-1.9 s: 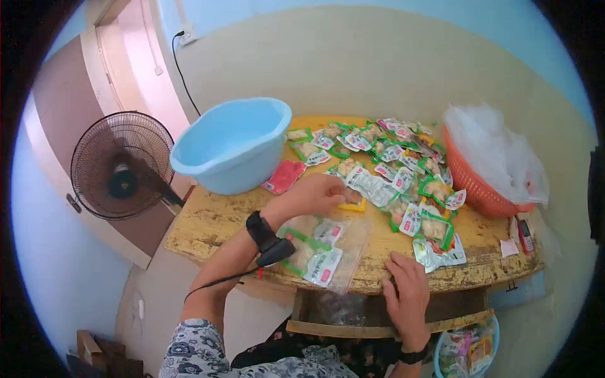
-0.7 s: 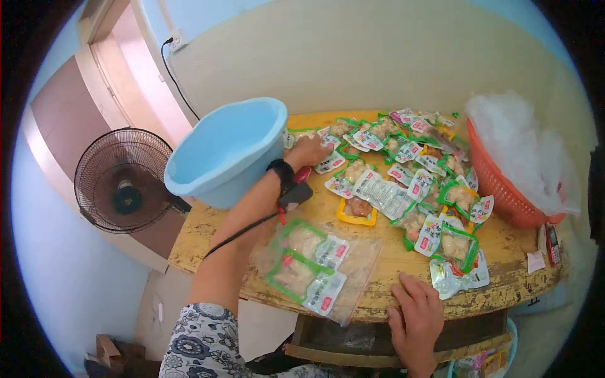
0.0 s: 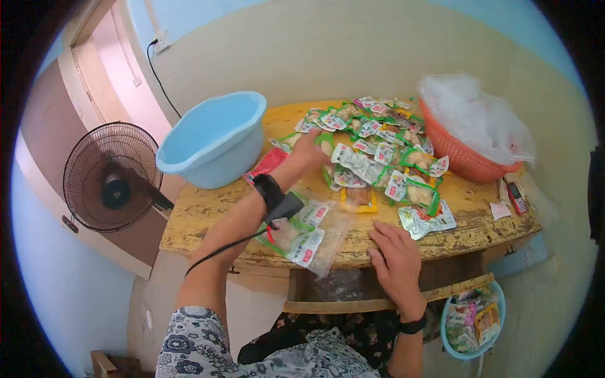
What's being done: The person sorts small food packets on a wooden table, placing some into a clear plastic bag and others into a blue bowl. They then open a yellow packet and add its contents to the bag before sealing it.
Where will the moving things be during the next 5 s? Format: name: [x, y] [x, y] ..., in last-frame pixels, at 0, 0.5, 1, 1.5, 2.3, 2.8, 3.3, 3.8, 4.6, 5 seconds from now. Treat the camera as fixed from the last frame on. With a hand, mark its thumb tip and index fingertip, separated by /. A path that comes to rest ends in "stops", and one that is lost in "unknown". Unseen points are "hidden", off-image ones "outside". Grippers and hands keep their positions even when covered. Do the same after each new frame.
clear zip-top plastic bag: [307, 234] [307, 234] [307, 234] [299, 223] [307, 234] [307, 231] [303, 223] [318, 234] [316, 231] [307, 234]
green-edged snack packet with pink dot: [324, 146] [322, 181] [373, 246] [376, 256] [307, 223] [308, 220] [311, 211] [318, 213] stops
green-edged snack packet with red dot: [285, 143] [285, 143] [285, 143] [285, 143] [285, 143] [285, 143] [285, 143] [285, 143] [297, 136] [298, 174]
left hand: [332, 162]/[321, 133] [311, 174]/[304, 160] [315, 244]/[300, 216] [322, 257]/[317, 248] [334, 280]/[337, 267] [318, 268]/[315, 261] [322, 274]/[319, 265] [298, 151]/[292, 145] [302, 142]/[295, 133] [298, 170]/[299, 166]
right hand: [374, 252]/[375, 234] [387, 244]/[390, 225] [401, 253]/[405, 242] [402, 260]/[405, 252] [325, 236]/[335, 213] [332, 247]/[353, 211] [346, 243]/[351, 226] [382, 239]/[381, 232] [378, 241]/[377, 233] [387, 242]/[385, 235]

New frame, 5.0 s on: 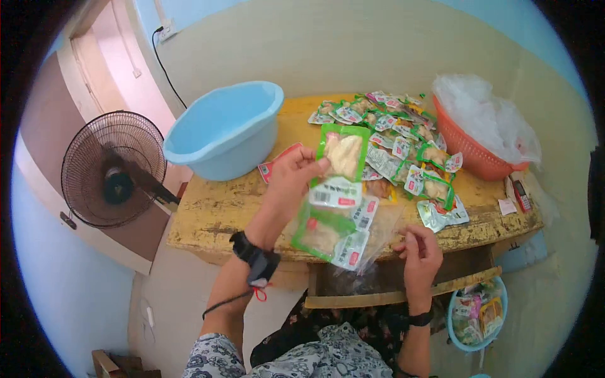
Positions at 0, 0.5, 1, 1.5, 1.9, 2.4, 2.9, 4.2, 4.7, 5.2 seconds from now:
clear zip-top plastic bag: [345, 230] [345, 230] [345, 230] [341, 223] [339, 225] [329, 226] [327, 226] [350, 236] [352, 238] [340, 227]
green-edged snack packet with pink dot: [352, 210] [352, 210] [352, 210] [352, 210] [341, 207] [338, 206] [339, 209] [346, 209] stops
green-edged snack packet with red dot: [340, 165] [397, 312] [380, 321] [406, 268] [388, 257] [344, 239] [337, 242] [317, 235] stops
green-edged snack packet with red dot: hidden hidden hidden hidden hidden hidden hidden hidden [389, 129] [372, 158]
left hand: [326, 161]/[325, 158] [382, 289]/[391, 286] [374, 285]/[376, 271] [366, 263]/[364, 250] [365, 263]/[369, 254] [363, 268]/[366, 258] [355, 270]/[358, 258] [388, 161]/[385, 152] [394, 134]/[388, 122] [348, 147]/[353, 122]
right hand: [411, 234]/[408, 228] [411, 275]/[370, 277] [393, 313]/[401, 293] [426, 270]/[432, 270] [406, 252]/[412, 252] [366, 236]/[372, 229] [371, 254]/[376, 232] [393, 248]/[397, 242] [395, 247]/[397, 242] [407, 246]/[407, 241]

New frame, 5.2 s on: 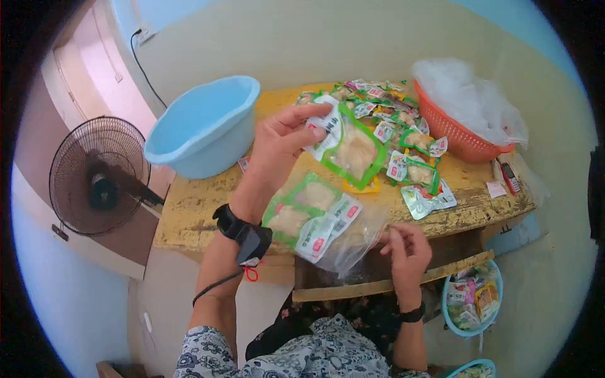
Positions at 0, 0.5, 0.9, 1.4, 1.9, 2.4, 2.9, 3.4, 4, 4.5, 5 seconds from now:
green-edged snack packet with red dot: [348, 144] [375, 276] [401, 250] [406, 261] [416, 267] [402, 281] [396, 273] [388, 270] [418, 256] [391, 246] [337, 206]
left hand: [322, 134]/[327, 109] [380, 248]/[394, 179] [374, 286]/[355, 214] [370, 281]/[367, 224] [376, 281]/[380, 232] [374, 282]/[373, 232] [362, 268]/[348, 210] [367, 270]/[360, 218] [362, 259]/[359, 231] [351, 247]/[350, 240] [366, 251]/[368, 241]
right hand: [392, 233]/[392, 228] [386, 255]/[394, 242] [429, 248]/[435, 241] [424, 262]/[426, 247] [434, 267]/[438, 254] [424, 291]/[424, 284] [412, 282]/[414, 278] [442, 263]/[438, 241] [444, 261]/[448, 254] [417, 250]/[419, 242] [356, 214]/[360, 207]

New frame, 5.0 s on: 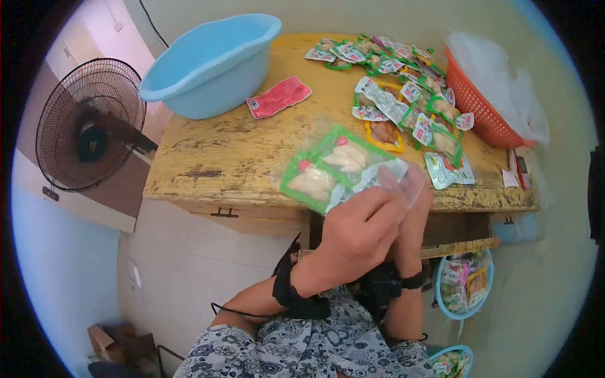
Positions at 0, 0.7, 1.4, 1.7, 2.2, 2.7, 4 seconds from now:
green-edged snack packet with red dot: [359, 161] [351, 151] stops
bunch of green snack packets: [338, 53] [338, 53] [338, 53] [338, 53] [338, 53] [338, 50] [289, 58]
left hand: [398, 215]/[405, 205] [387, 214]/[391, 201] [377, 117]/[376, 113] [392, 91]/[388, 79] [419, 73]/[415, 55] [406, 77]/[399, 55] [359, 62]/[348, 53]
right hand: [385, 172]/[389, 165] [375, 178]/[392, 168] [423, 217]/[426, 213] [421, 220]/[425, 216] [421, 220]/[426, 212] [428, 217]/[434, 210] [423, 217]/[426, 211]

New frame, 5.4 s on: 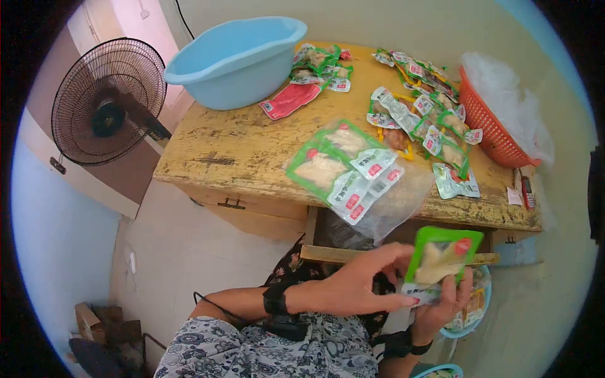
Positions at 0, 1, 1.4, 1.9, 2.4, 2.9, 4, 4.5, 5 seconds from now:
clear zip-top plastic bag: [357, 178] [357, 178] [358, 174] [358, 176] [352, 176] [364, 184] [359, 111] [340, 105] [341, 107]
green-edged snack packet with red dot: [330, 179] [330, 179] [330, 176] [312, 172] hidden hidden hidden hidden hidden
green-edged snack packet with red dot: [440, 265] [443, 244] [422, 231] [359, 188] [339, 181] [328, 170] hidden hidden hidden
left hand: [410, 300]/[420, 261] [399, 237]/[401, 210] [390, 228]/[394, 220] [395, 231]/[402, 220] [386, 230]/[391, 217] [374, 200]/[380, 179] [293, 65]/[297, 61] [283, 120]/[281, 69] [314, 125]/[314, 109]
right hand: [437, 281]/[449, 266] [455, 261]/[456, 252] [439, 243]/[436, 234] [388, 196]/[384, 193] [383, 202]/[386, 189] [408, 222]/[415, 212] [448, 102]/[448, 99] [406, 59]/[405, 52] [360, 106]/[363, 94]

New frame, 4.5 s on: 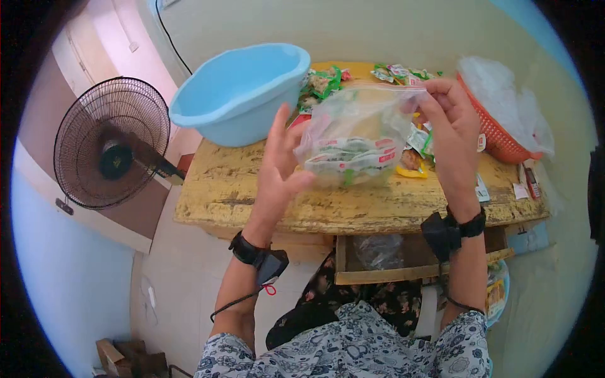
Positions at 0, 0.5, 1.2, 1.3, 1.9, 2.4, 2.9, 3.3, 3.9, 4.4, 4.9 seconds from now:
clear zip-top plastic bag: [357, 137] [355, 136] [347, 132] [348, 131] [349, 144] [357, 153] [357, 153] [348, 155] [347, 158] [352, 162] [356, 156]
left hand: [318, 168]/[302, 112] [339, 163]/[335, 144] [310, 81]/[315, 80] [312, 80]/[313, 79] [327, 88]/[319, 75] [397, 97]/[386, 85] [288, 102]/[284, 96] [290, 101]/[291, 96] [278, 110]/[280, 104] [290, 111]/[300, 113] [309, 135]/[312, 145]
right hand: [422, 94]/[420, 87] [380, 140]/[379, 125] [411, 84]/[400, 82] [421, 81]/[410, 78] [417, 88]/[408, 90] [431, 95]/[422, 96] [433, 108]/[425, 109] [404, 84]/[400, 77] [423, 113]/[424, 114] [434, 114]/[425, 116] [442, 110]/[434, 117]

